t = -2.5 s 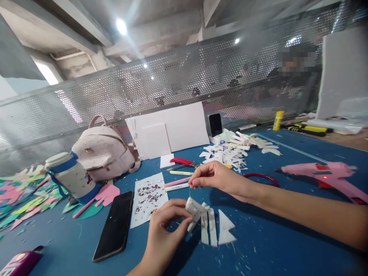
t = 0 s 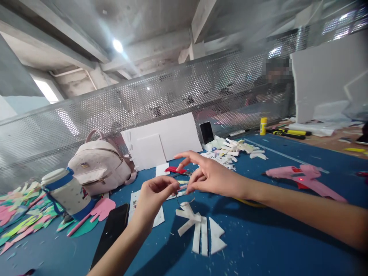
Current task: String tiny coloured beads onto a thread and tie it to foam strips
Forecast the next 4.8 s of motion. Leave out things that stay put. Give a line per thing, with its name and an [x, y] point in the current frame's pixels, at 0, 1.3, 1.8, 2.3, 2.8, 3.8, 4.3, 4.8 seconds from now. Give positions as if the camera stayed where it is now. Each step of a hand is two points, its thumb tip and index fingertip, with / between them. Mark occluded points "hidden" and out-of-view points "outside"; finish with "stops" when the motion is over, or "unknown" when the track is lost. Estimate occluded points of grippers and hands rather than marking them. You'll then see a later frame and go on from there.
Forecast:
left hand: [179, 182]/[179, 187] [183, 192]/[181, 197] [179, 189]/[177, 194] [183, 191]/[181, 198] [182, 190]/[179, 196] [179, 194]/[180, 197] [180, 188]/[179, 188] [183, 192]/[181, 193]
right hand: [187, 189]/[175, 159] [186, 190]/[186, 193] [187, 191]/[187, 192] [188, 188]/[189, 189] [189, 193]/[191, 195] [182, 194]/[184, 193] [181, 190]/[184, 191] [185, 190]/[184, 191]

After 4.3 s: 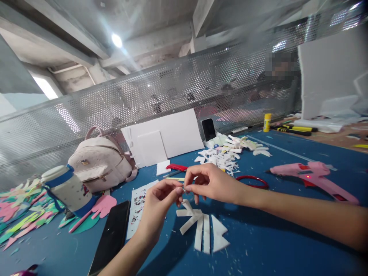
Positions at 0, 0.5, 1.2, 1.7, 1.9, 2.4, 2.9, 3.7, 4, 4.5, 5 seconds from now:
left hand: [183, 186]/[182, 186] [187, 191]/[184, 192] [190, 198]/[183, 197] [181, 191]/[178, 192] [180, 190]/[176, 190] [187, 194]/[183, 192] [191, 201]/[186, 198] [189, 197]/[186, 199] [191, 198]/[187, 200] [189, 193]/[184, 197] [186, 193]/[180, 197]
right hand: [185, 189]/[187, 190] [189, 189]/[188, 190] [189, 189]/[186, 192] [192, 186]/[190, 189] [191, 187]/[190, 190] [191, 188]/[188, 190] [190, 195]/[184, 197] [190, 188]/[187, 189] [191, 192]/[188, 193] [192, 194]/[190, 193] [190, 196]/[188, 194]

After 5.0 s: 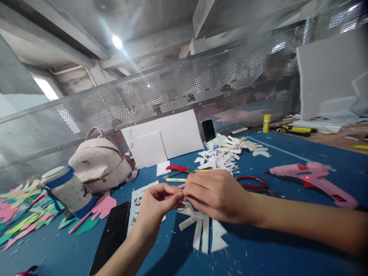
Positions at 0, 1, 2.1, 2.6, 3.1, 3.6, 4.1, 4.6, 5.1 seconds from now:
left hand: [185, 193]/[179, 197] [179, 193]/[177, 197] [179, 187]/[177, 188] [173, 182]/[171, 187] [185, 189]/[182, 194] [181, 188]/[180, 194] [178, 185]/[176, 188] [183, 191]/[181, 185] [183, 188]/[181, 196]
right hand: [189, 197]/[188, 195] [182, 192]/[181, 192] [182, 193]/[187, 191] [183, 189]/[186, 188] [186, 183]/[192, 185] [184, 186]/[190, 186] [181, 190]/[181, 185] [184, 184]/[187, 185] [186, 183]/[189, 183]

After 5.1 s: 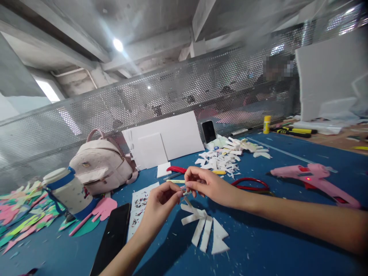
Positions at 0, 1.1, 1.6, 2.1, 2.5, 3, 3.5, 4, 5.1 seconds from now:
left hand: [184, 190]/[182, 197] [183, 188]/[183, 198] [183, 188]/[183, 193] [184, 189]/[182, 196] [185, 190]/[187, 199] [183, 195]/[186, 205] [178, 188]/[180, 200] [179, 188]/[182, 194] [187, 195]/[185, 193]
right hand: [186, 184]/[189, 185] [185, 191]/[186, 192] [187, 189]/[186, 190] [187, 192]/[186, 193] [188, 188]/[190, 191] [194, 191]/[194, 192] [188, 192]/[191, 193] [183, 189]/[189, 191] [187, 190]/[190, 194]

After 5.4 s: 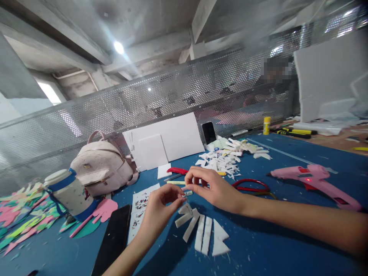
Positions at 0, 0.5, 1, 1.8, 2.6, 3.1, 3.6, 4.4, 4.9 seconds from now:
left hand: [187, 197]/[184, 197] [185, 196]/[184, 199] [186, 192]/[182, 193] [183, 190]/[179, 188] [184, 190]/[180, 190] [189, 196]/[186, 197] [191, 197]/[188, 199] [192, 204]/[186, 207] [194, 204]/[188, 208]
right hand: [187, 186]/[189, 189] [188, 186]/[189, 189] [187, 186]/[188, 188] [188, 186]/[189, 188] [187, 188]/[188, 191] [186, 191]/[187, 194] [187, 192]/[186, 194] [190, 200]/[188, 201] [192, 202]/[190, 204]

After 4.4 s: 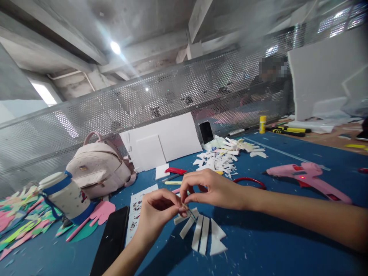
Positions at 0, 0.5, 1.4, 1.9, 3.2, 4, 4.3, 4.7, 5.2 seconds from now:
left hand: [187, 205]/[181, 208] [189, 205]/[183, 209] [188, 204]/[182, 206] [184, 197]/[177, 201] [179, 196]/[178, 195] [179, 197]/[183, 197] [178, 196]/[180, 197] [177, 191]/[176, 193] [178, 193]/[175, 186]
right hand: [185, 201]/[183, 203] [187, 203]/[184, 205] [186, 198]/[186, 197] [184, 193]/[185, 194] [178, 197]/[183, 188] [179, 197]/[184, 187] [179, 197]/[185, 185] [179, 194]/[185, 184] [178, 194]/[185, 183]

